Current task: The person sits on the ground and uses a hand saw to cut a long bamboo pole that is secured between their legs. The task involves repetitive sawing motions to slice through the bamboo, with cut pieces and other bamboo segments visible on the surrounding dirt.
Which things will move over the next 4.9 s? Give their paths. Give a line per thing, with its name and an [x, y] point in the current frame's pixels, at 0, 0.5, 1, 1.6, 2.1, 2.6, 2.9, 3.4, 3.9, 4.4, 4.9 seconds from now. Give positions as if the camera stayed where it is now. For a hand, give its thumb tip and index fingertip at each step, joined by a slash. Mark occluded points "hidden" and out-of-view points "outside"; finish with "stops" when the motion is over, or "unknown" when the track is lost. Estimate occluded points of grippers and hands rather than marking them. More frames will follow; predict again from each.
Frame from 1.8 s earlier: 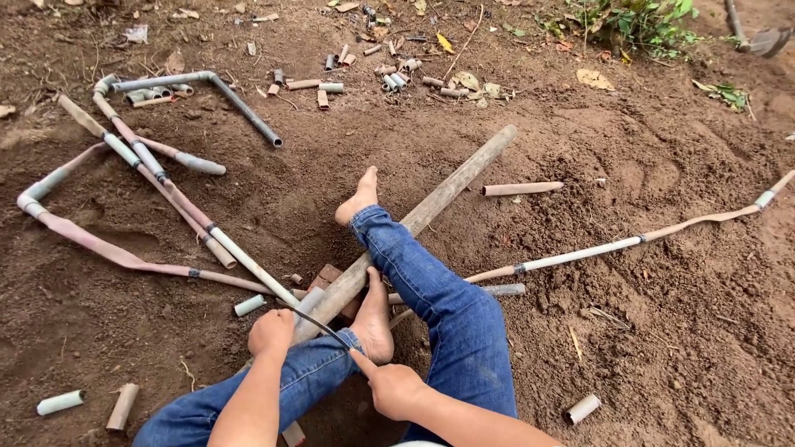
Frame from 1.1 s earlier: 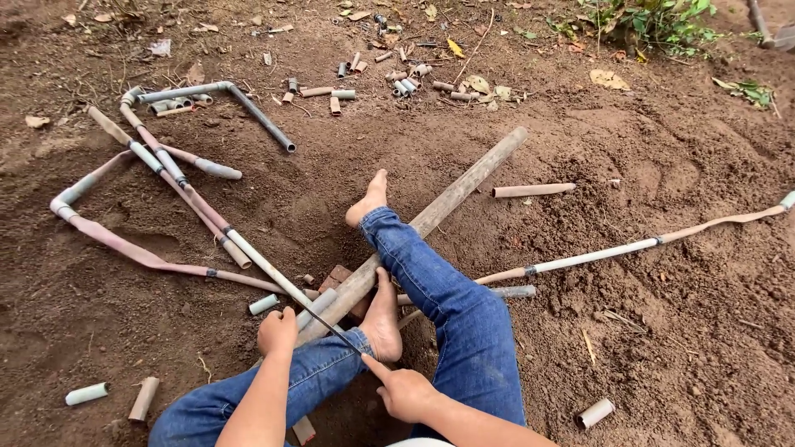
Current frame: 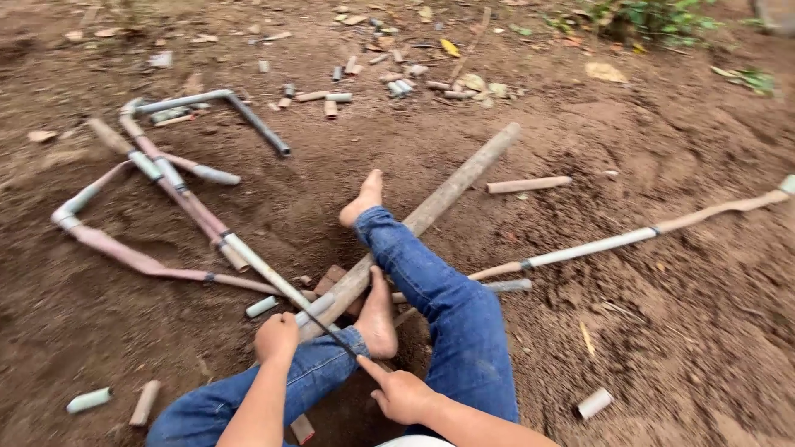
hand saw with thin dark blade: [330, 332] [329, 328] [329, 337] [336, 327] [335, 329] [331, 336] [340, 340] [332, 335] [340, 337] [335, 336] [314, 334]
left hand: [285, 317]/[288, 326] [303, 328]/[287, 335] [283, 316]/[282, 332] [306, 324]/[296, 332] [299, 314]/[295, 325] [293, 316]/[302, 337] [296, 315]/[304, 336] [299, 317]/[306, 335] [291, 317]/[302, 335] stops
right hand: [379, 395]/[361, 356] [379, 392]/[360, 356] [376, 401]/[356, 363] [387, 386]/[368, 354] [381, 383]/[369, 345] [381, 382]/[362, 355] [395, 382]/[376, 355] [377, 376]/[364, 357] [387, 376]/[383, 363] [383, 376]/[362, 347] [352, 356]/[324, 342]

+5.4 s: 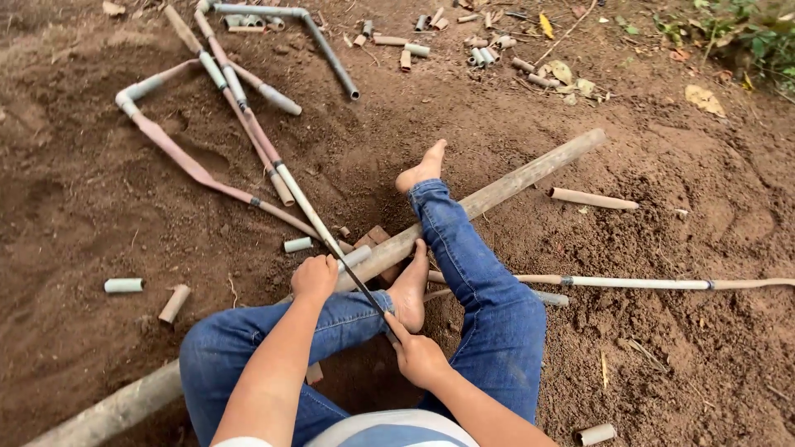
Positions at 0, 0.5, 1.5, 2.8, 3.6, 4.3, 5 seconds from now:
hand saw with thin dark blade: [361, 287] [367, 296] [373, 304] [353, 267] [360, 286] [355, 265] [357, 268]
left hand: [329, 259]/[325, 271] [334, 257]/[330, 273] [330, 261]/[331, 272] [337, 263]/[338, 272] [330, 262]/[331, 274] [342, 266]/[343, 273] [337, 262]/[336, 274]
right hand: [398, 345]/[390, 313] [394, 362]/[389, 322] [410, 368]/[401, 332] [381, 304]/[401, 263] [395, 341]/[385, 310] [388, 320]/[377, 295] [386, 321]/[378, 295]

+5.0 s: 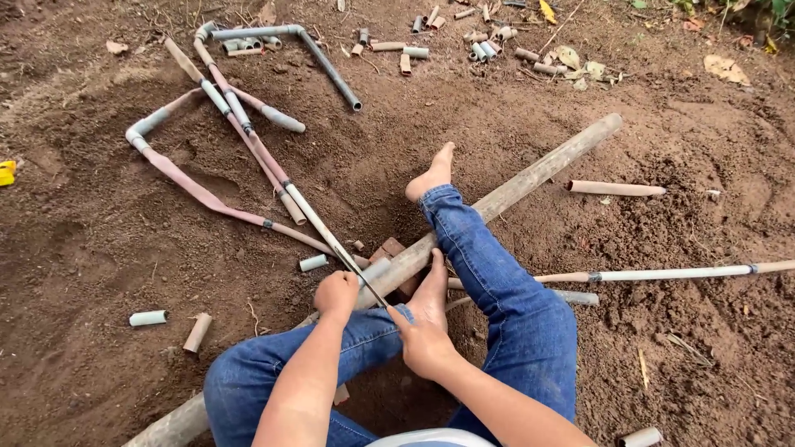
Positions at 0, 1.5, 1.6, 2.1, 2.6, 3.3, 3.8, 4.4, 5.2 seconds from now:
hand saw with thin dark blade: [366, 282] [364, 280] [374, 293] [374, 284] [378, 288] [370, 292] [374, 298] [371, 299] [366, 290]
short grey PVC pipe piece: [373, 271] [372, 271] [372, 271] [379, 272] [378, 273] [356, 274] [356, 271] [359, 276] [369, 276]
left hand: [348, 277]/[348, 289] [346, 275]/[348, 285] [346, 274]/[348, 284] [353, 274]/[356, 287] [351, 276]/[353, 285] [338, 276]/[331, 289] [342, 277]/[340, 290] [354, 298]/[343, 286] [346, 278]/[350, 297]
right hand: [401, 333]/[391, 308] [399, 324]/[389, 301] [412, 343]/[397, 313] [406, 328]/[397, 298] [410, 334]/[397, 310] [411, 353]/[395, 322] [398, 338]/[405, 328] [412, 341]/[409, 329] [409, 343]/[394, 313]

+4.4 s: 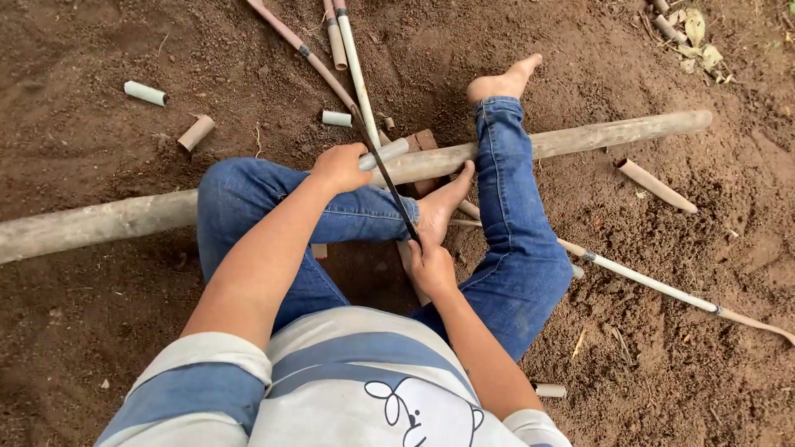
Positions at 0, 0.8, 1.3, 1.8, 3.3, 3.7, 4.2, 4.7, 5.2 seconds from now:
short grey PVC pipe piece: [384, 154] [394, 159] [397, 165] [396, 159] [391, 154] stops
left hand: [371, 174]/[362, 156] [370, 150]/[364, 171] [373, 154]/[369, 175] [373, 151]/[365, 167] [368, 145]/[360, 162] [373, 147]/[360, 160] [369, 145]/[360, 161] stops
right hand: [414, 241]/[413, 228] [410, 242]/[407, 207] [411, 248]/[408, 214] [408, 239]/[408, 203] [422, 256]/[420, 221] [420, 255]/[417, 220] stops

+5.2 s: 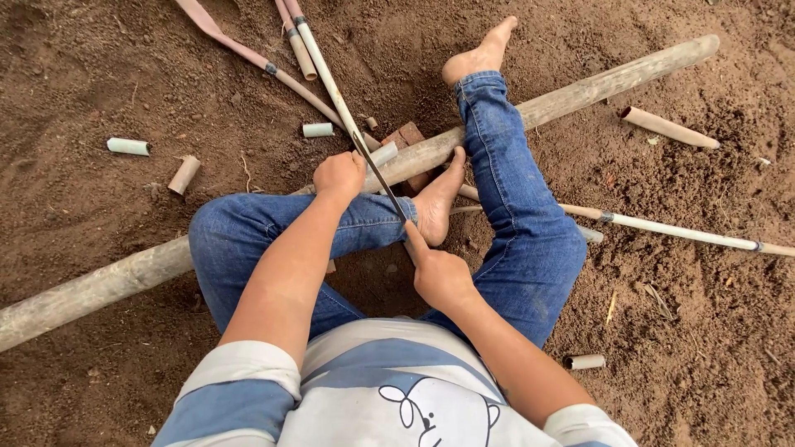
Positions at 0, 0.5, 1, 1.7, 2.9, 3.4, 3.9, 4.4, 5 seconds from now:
hand saw with thin dark blade: [385, 186] [380, 179] [380, 180] [368, 161] [382, 179] [382, 178] [382, 173] [416, 169] [415, 171]
short grey PVC pipe piece: [379, 156] [376, 151] [370, 152] [364, 157] [382, 168] [384, 164] [383, 164] [370, 138] [370, 139]
left hand: [354, 152]/[352, 172] [349, 147]/[350, 170] [343, 146]/[341, 173] [342, 154]/[333, 170] [356, 163]/[350, 178] [357, 161]/[353, 178] [357, 159]/[352, 172] [372, 151]/[353, 148] [371, 159]/[355, 149]
right hand: [424, 260]/[410, 221] [419, 253]/[406, 216] [416, 257]/[404, 215] [405, 245]/[393, 203] [412, 265]/[403, 218] [415, 261]/[405, 216] [408, 243]/[407, 204] [430, 247]/[446, 211] [430, 245]/[442, 213]

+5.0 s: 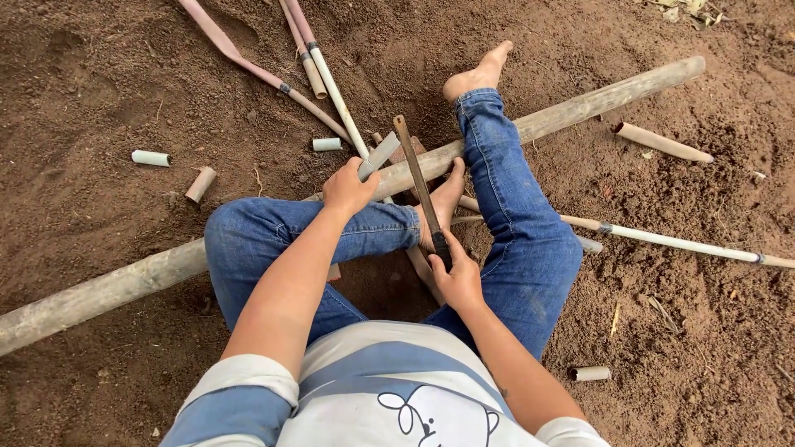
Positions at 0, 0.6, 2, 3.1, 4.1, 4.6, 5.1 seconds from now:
hand saw with thin dark blade: [420, 186] [417, 184] [395, 193] [394, 192] [396, 201] stops
short grey PVC pipe piece: [378, 156] [383, 170] [390, 176] stops
left hand: [378, 175]/[363, 166] [372, 189]/[365, 172] [372, 172]/[364, 187] [379, 190]/[371, 182] [367, 173]/[366, 190] stops
right hand: [434, 258]/[446, 227] [438, 257]/[444, 230] [422, 256]/[421, 226] [423, 258]/[418, 225] [428, 265]/[422, 230] stops

